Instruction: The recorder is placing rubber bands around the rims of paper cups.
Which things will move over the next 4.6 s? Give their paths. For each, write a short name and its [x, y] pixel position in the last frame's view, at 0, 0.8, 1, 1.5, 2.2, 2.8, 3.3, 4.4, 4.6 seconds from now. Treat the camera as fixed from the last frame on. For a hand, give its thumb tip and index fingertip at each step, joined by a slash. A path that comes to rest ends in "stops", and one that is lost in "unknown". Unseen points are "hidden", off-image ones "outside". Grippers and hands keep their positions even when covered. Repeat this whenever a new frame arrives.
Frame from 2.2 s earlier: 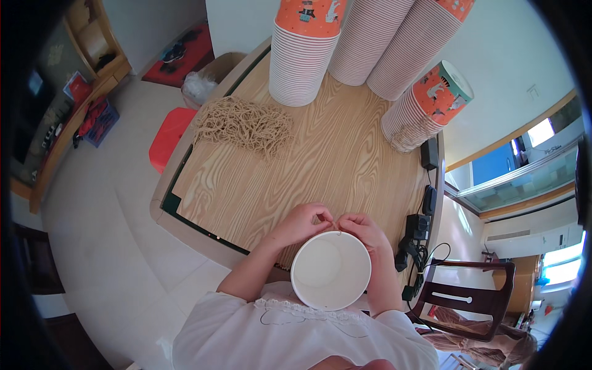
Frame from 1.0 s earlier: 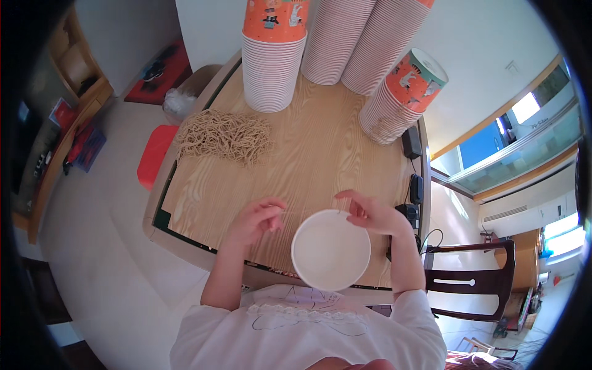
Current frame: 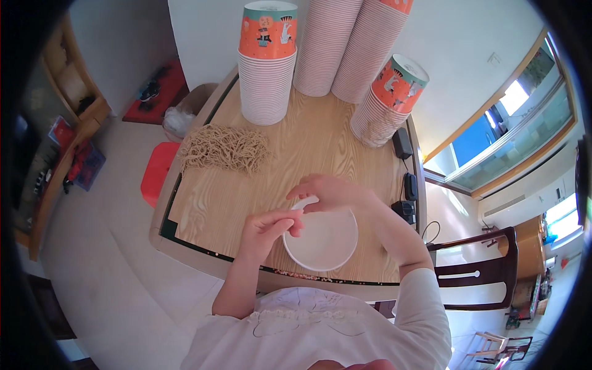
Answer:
orange paper cup with white interior: [320, 235] [288, 214] [294, 214] stops
thin tan string: [298, 220] [280, 233] [294, 212] [307, 210] [320, 217] [323, 209] [320, 207] [308, 207] [302, 210]
left hand: [287, 224]/[298, 213] [281, 218]/[288, 210] [294, 217]/[292, 211] [302, 211]/[299, 210] [322, 226]/[325, 193] [321, 212]/[325, 205] [315, 210]/[314, 207] [302, 211]/[300, 209] [297, 213]/[294, 213]
right hand: [309, 206]/[295, 195] [325, 205]/[316, 203] [334, 209]/[329, 202] [329, 221]/[326, 218] [329, 220]/[330, 213] [330, 212]/[330, 206] [328, 210]/[329, 206] [320, 206]/[320, 194] [318, 217]/[317, 204]

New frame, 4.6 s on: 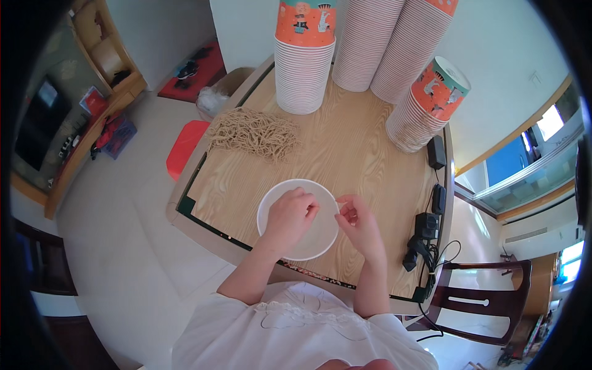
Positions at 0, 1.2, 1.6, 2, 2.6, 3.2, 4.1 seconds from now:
thin tan string: [322, 206] [315, 233] [304, 239] [290, 246] stops
left hand: [316, 209]/[313, 208] [319, 228]/[317, 231] [322, 230]/[320, 232] [322, 227]/[319, 230] [324, 224]/[323, 227] [323, 223]/[322, 227] [321, 223]/[319, 224]
right hand: [338, 217]/[339, 203] [333, 224]/[333, 222] [328, 229]/[330, 228] [331, 227]/[332, 224] [334, 221]/[335, 223] [332, 223]/[335, 221] [328, 227]/[330, 224]

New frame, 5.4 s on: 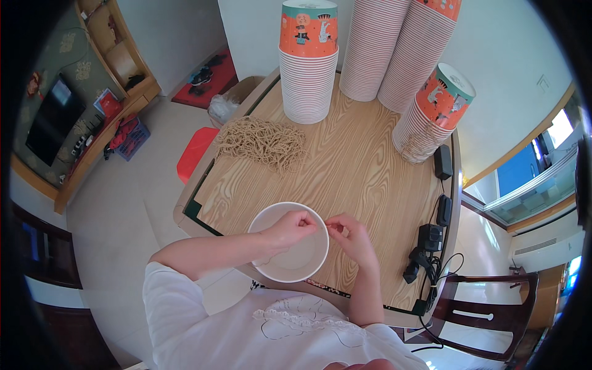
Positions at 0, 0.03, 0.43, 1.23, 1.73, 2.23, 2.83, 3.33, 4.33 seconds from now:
right hand: [330, 230]/[328, 222] [330, 231]/[328, 222] [329, 232]/[326, 222] [330, 231]/[331, 232] [329, 231]/[331, 235] [331, 232]/[333, 232] [329, 234]/[331, 231] [336, 229]/[338, 223] [330, 232]/[326, 221]

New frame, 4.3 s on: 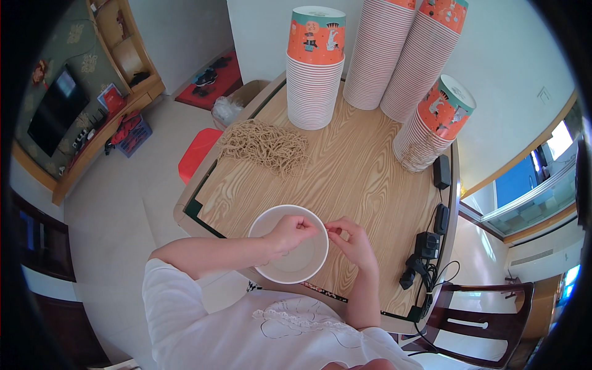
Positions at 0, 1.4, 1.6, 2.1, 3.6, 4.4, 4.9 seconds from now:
left hand: [316, 232]/[316, 234] [320, 232]/[321, 235] [324, 236]/[325, 240] [326, 236]/[326, 239] [314, 233]/[312, 235] stops

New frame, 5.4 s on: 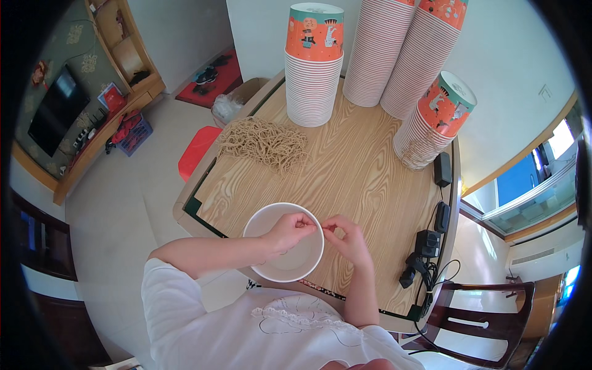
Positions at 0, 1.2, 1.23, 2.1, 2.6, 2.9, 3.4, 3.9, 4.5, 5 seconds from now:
orange paper cup with white interior: [283, 243] [320, 262] [320, 262] [324, 268] [326, 270] [321, 270] stops
thin tan string: [282, 254] [322, 267] [322, 266] [316, 270] [311, 268] [307, 269] [311, 274] [313, 277] [324, 272] [319, 271]
left hand: [316, 229]/[315, 230] [323, 227]/[318, 221] [324, 227]/[319, 221] [343, 228]/[344, 228] [338, 226]/[340, 227] [337, 226]/[343, 226] [332, 225]/[334, 223] [329, 231]/[330, 227] [329, 235]/[335, 234] [333, 238]/[334, 235]
right hand: [325, 231]/[325, 226] [341, 224]/[339, 219] [342, 224]/[340, 220] [341, 215]/[343, 212] [341, 217]/[342, 216] [334, 214]/[334, 213] [338, 218]/[337, 214] [343, 227]/[343, 224] [340, 224]/[339, 221] [340, 229]/[340, 226]

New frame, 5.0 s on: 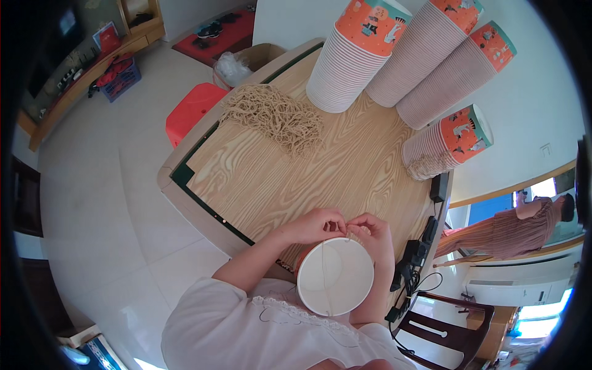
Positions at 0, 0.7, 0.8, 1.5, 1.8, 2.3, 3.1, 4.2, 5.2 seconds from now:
left hand: [342, 237]/[342, 233] [340, 223]/[344, 228] [339, 223]/[344, 227] [341, 228]/[344, 230] [341, 227]/[343, 229] [341, 226]/[342, 227] [343, 229]/[344, 228] [342, 231]/[344, 228] [339, 223]/[341, 222]

